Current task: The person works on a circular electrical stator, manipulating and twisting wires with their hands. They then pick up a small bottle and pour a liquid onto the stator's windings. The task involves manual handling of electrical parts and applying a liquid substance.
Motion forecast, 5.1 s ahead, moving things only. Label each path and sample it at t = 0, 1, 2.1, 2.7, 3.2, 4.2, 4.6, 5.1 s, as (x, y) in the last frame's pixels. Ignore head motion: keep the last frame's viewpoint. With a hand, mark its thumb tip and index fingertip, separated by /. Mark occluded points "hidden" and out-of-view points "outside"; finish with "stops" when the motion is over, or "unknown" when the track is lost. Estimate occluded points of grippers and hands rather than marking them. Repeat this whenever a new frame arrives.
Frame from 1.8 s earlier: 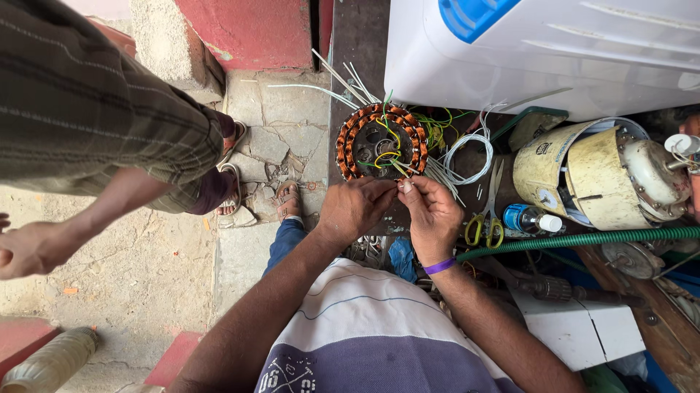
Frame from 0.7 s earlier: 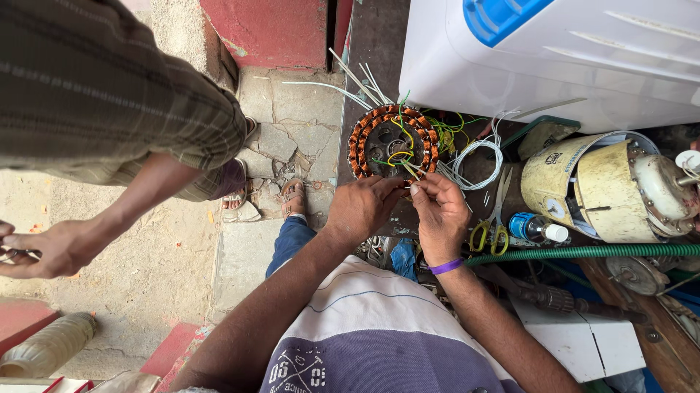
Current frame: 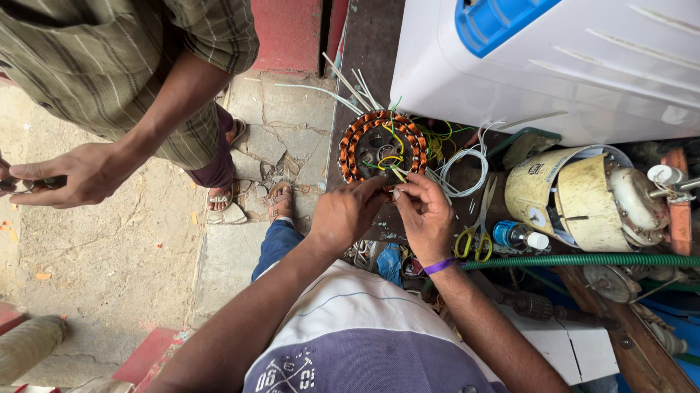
round stator with copper windings and lead wires: (382, 152) (371, 156) (375, 149) (370, 154) (363, 151) (375, 155) (375, 157) (380, 149)
left hand: (384, 201)/(382, 180) (361, 227)/(356, 198) (327, 246)/(318, 221) (351, 238)/(343, 214) (368, 211)/(359, 182) (304, 256)/(293, 232) stops
right hand: (398, 194)/(408, 175) (384, 195)/(386, 187) (395, 191)/(383, 181) (392, 193)/(374, 163) (391, 188)/(367, 167) (392, 191)/(394, 175) (386, 196)/(384, 188) (392, 182)/(399, 158)

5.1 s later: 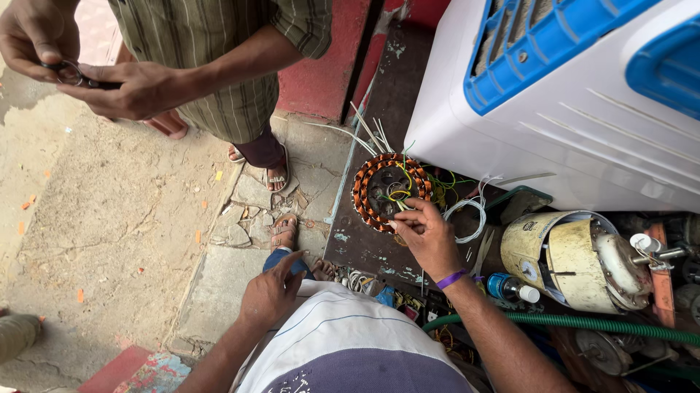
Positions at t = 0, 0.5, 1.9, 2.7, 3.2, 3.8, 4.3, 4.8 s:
round stator with copper windings and lead wires: (392, 193) (394, 193) (446, 237) (429, 196) (410, 200) (429, 210) stops
scissors with yellow-green handles: (478, 282) (478, 282) (478, 282) (478, 282) (472, 258) (498, 279) stops
left hand: (302, 276)/(297, 253) (298, 270)/(292, 248) (347, 241)/(348, 219) (378, 146)/(393, 172) (346, 174)/(372, 193) (356, 212)/(352, 179) (513, 229)/(530, 296) (572, 213)/(577, 262)
right hand: (397, 225)/(407, 205) (394, 222)/(399, 210) (519, 299)/(428, 255) (470, 268)/(470, 273) (460, 247)/(464, 250) (468, 258)/(471, 255) outside (669, 333)/(696, 344)

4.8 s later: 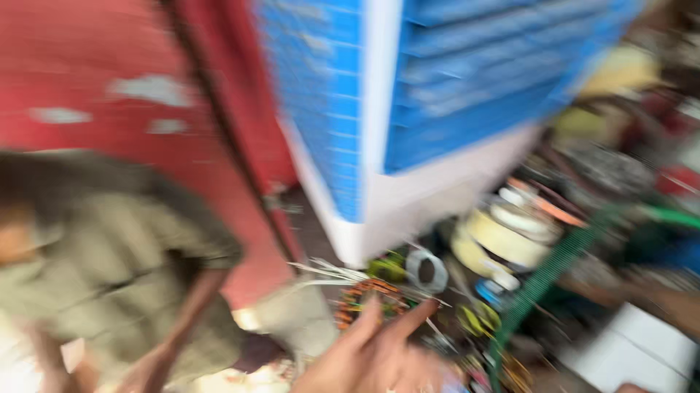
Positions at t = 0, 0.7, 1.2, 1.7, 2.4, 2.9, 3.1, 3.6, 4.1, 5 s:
left hand: (375, 284)/(437, 281) (433, 315)/(439, 256) (448, 110)/(601, 109) (269, 286)/(303, 282) (383, 336)/(378, 329) (388, 338)/(387, 331) (388, 337)/(388, 332) (393, 340)/(391, 332) (393, 343)/(394, 334) (396, 345)/(398, 337)
right hand: (556, 252)/(586, 236) (529, 368)/(585, 312) outside unknown

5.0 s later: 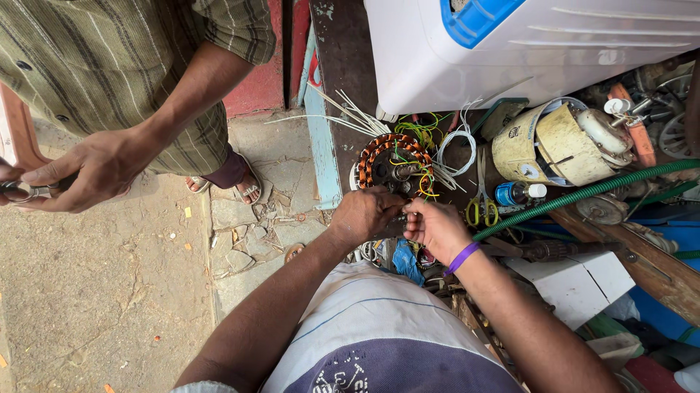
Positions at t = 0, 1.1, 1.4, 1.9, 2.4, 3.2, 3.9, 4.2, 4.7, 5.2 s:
round stator with copper windings and lead wires: (395, 170) (397, 172) (398, 174) (399, 174) (407, 168) (404, 159) stops
left hand: (398, 210)/(400, 203) (400, 214)/(402, 205) (402, 214)/(403, 207) (401, 212)/(402, 206) (398, 206)/(395, 189) (400, 201)/(397, 194) stops
right hand: (409, 208)/(405, 212) (412, 217)/(409, 214) (413, 224)/(414, 212) (415, 212)/(412, 216) (468, 217)/(465, 208) (414, 195)/(415, 186) (411, 196)/(411, 188) (411, 198)/(409, 190) (409, 196)/(420, 179) (406, 195)/(421, 177)

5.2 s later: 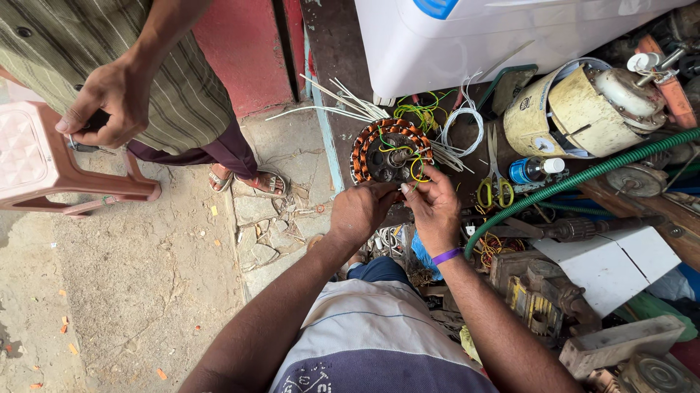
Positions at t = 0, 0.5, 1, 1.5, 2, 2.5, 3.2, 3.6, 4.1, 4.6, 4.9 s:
left hand: (397, 196)/(393, 189) (396, 196)/(391, 190) (338, 227)/(327, 196) (308, 192)/(257, 170) (270, 148)/(263, 159) (358, 199)/(352, 167) (378, 203)/(374, 176) (376, 199)/(380, 187) (375, 204)/(382, 181) stops
right hand: (405, 189)/(421, 168) (403, 193)/(421, 167) (386, 255)/(430, 190) (346, 230)/(399, 134) (505, 160)/(474, 150) (395, 191)/(402, 182) (396, 192)/(393, 183) (394, 189)/(392, 176) (403, 193)/(396, 162) (404, 194)/(390, 165) (400, 193)/(387, 166)

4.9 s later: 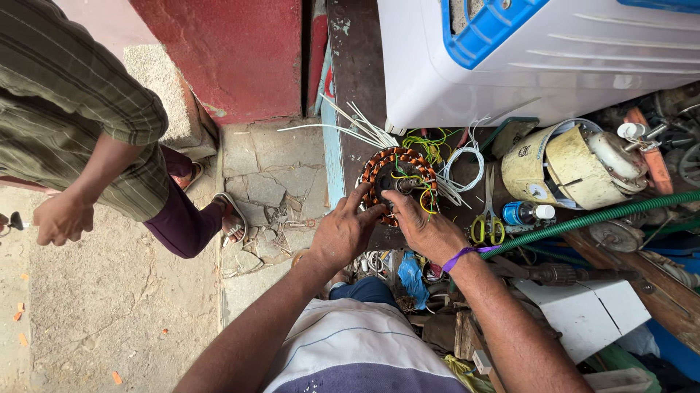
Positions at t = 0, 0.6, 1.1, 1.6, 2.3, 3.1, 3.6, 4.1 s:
round stator with copper windings and lead wires: (398, 186) (396, 185) (395, 186) (397, 187) (396, 185) (396, 187) (377, 176) (402, 178)
left hand: (372, 224)/(383, 208) (371, 223)/(382, 206) (372, 225)/(382, 205) (373, 224)/(382, 207) (372, 226)/(380, 208) (375, 220)/(383, 204) (425, 175)/(430, 162) (386, 206)/(391, 197)
right hand: (397, 219)/(389, 191) (395, 219)/(390, 192) (393, 219)/(385, 191) (402, 223)/(414, 200) (392, 220)/(392, 205) (425, 222)/(431, 207) (679, 263)/(629, 243) unknown

